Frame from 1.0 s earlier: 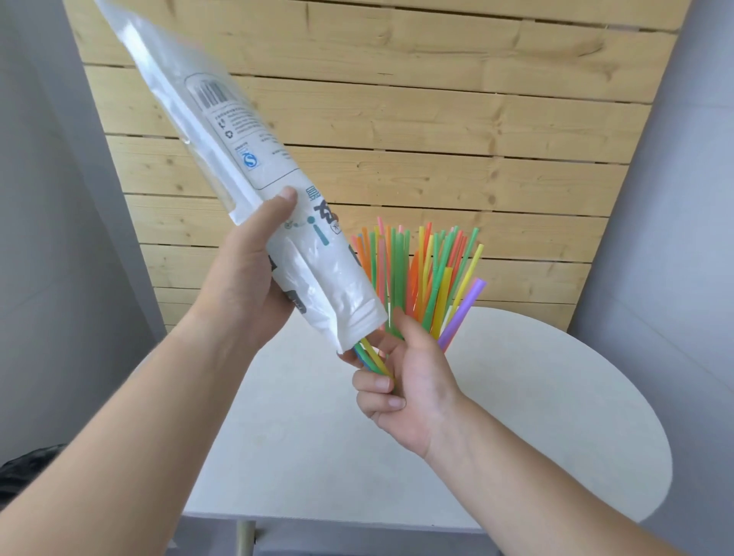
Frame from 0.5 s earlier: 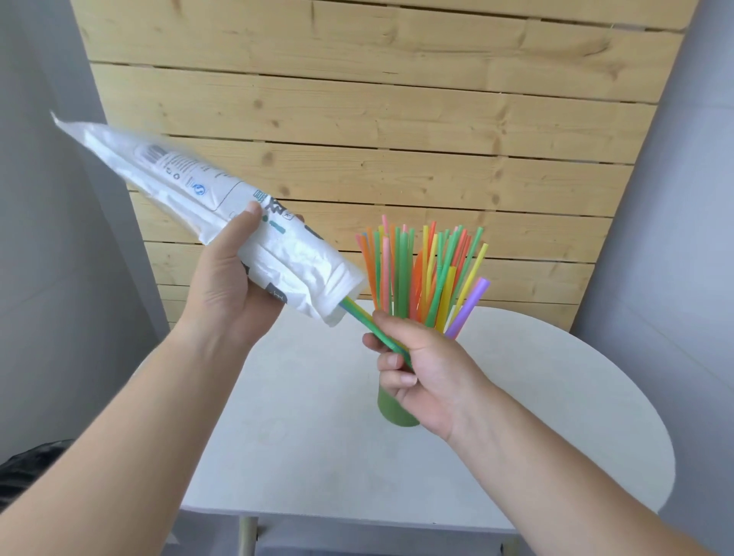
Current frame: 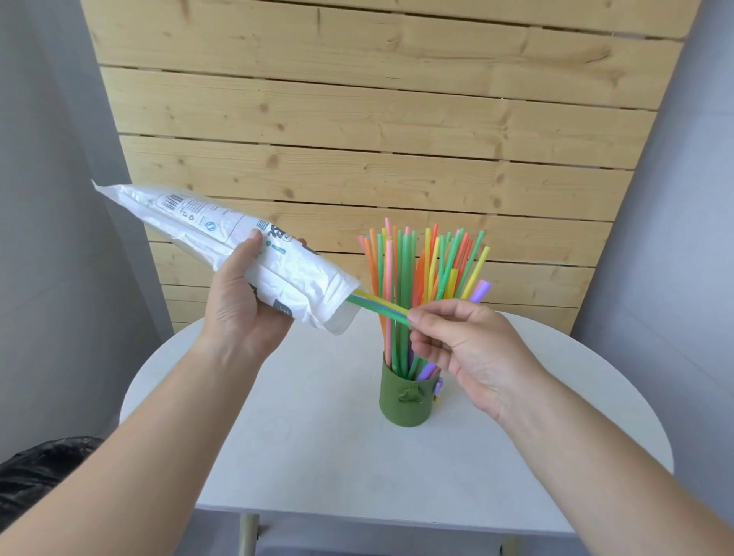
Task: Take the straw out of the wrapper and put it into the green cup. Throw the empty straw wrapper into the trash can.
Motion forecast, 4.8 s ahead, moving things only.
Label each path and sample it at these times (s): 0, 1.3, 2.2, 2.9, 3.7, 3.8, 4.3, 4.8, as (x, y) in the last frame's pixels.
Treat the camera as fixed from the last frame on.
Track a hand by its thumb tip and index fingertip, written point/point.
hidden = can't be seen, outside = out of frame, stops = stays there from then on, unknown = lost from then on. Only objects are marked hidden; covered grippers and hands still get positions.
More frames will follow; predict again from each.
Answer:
white plastic straw wrapper: (239, 246) (234, 260) (238, 256) (242, 255) (191, 255) (172, 261) (131, 326) (7, 428)
small bunch of blue, yellow and green straws: (358, 298) (483, 293) (426, 289) (424, 292) (424, 292) (424, 292) (424, 292) hidden
left hand: (270, 234)/(281, 239) (269, 245)/(272, 249) (269, 242)/(273, 245) (271, 240)/(277, 244) (235, 268)/(255, 257) (219, 287)/(240, 261) (153, 305)/(179, 297) outside
right hand: (407, 319)/(412, 316) (524, 254)/(536, 248) (414, 254)/(419, 227) (431, 206)/(426, 206) (315, 294)/(301, 346) (294, 310)/(277, 333) (250, 346)/(253, 350) (130, 374)/(140, 375)

